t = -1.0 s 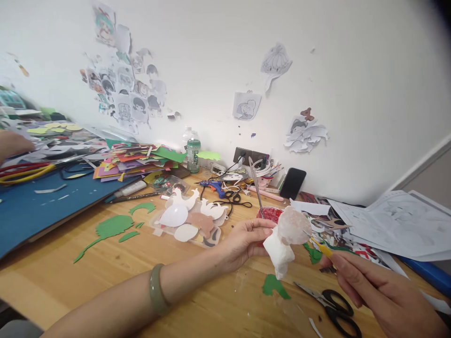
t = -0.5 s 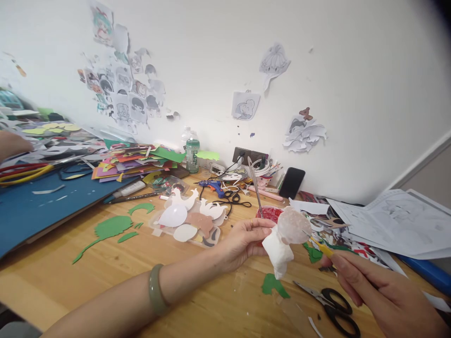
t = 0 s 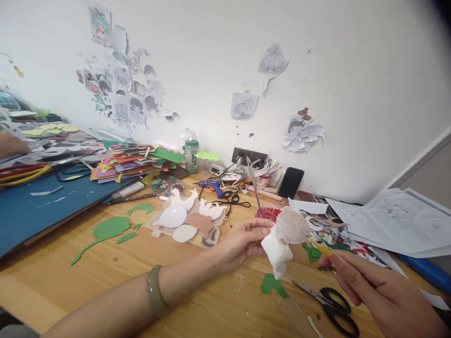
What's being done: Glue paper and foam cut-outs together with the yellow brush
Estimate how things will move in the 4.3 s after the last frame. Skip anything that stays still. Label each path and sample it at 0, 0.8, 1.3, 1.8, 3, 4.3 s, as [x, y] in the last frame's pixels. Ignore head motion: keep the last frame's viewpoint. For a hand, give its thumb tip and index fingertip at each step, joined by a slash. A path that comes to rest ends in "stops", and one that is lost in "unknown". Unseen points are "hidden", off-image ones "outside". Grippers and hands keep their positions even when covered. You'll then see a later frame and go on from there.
tan foam cut-out: [292, 226] [292, 225] [293, 224] [302, 218] [299, 220] [298, 221]
right hand: [332, 261]/[319, 268] [333, 262]/[320, 272] [330, 260]/[319, 269] [330, 259]/[321, 264] [319, 258]/[312, 261] [319, 258]/[309, 260]

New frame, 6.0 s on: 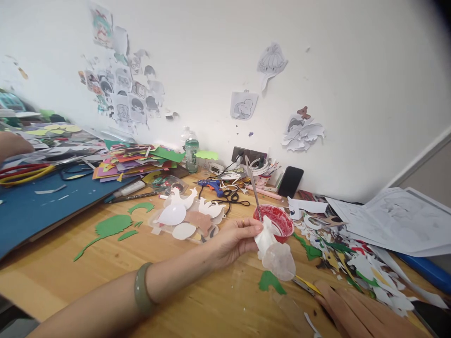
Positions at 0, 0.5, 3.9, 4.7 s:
yellow brush tool: hidden [305, 272] hidden [304, 281]
tan foam cut-out: [280, 261] [275, 256] [278, 248] [279, 264]
white tissue: [266, 241] [270, 245] [269, 233] [276, 248]
left hand: [264, 230]/[263, 231] [266, 233]/[265, 233] [256, 218]/[269, 232] [265, 276]/[282, 240]

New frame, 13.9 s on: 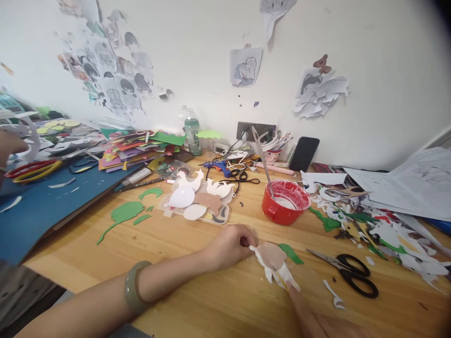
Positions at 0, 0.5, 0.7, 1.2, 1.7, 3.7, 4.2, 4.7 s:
yellow brush tool: hidden [276, 261] [286, 253] [294, 263] [294, 262] hidden [274, 267] [291, 266]

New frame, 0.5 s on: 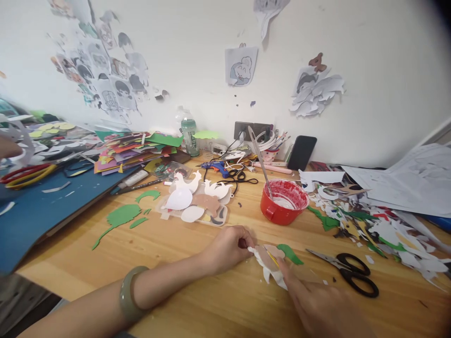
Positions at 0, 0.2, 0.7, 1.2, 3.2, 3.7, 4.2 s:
yellow brush tool: [275, 261] [285, 253] [293, 263] [293, 262] hidden [273, 268] [291, 266]
white tissue: [271, 272] [277, 274] [279, 276] [279, 276] [279, 277] [269, 272] [279, 277]
right hand: [311, 287]/[283, 258] [307, 279]/[284, 253] [321, 301]/[287, 269] [319, 302]/[294, 267] [317, 282]/[288, 250] [316, 301]/[290, 269] [325, 312]/[292, 269]

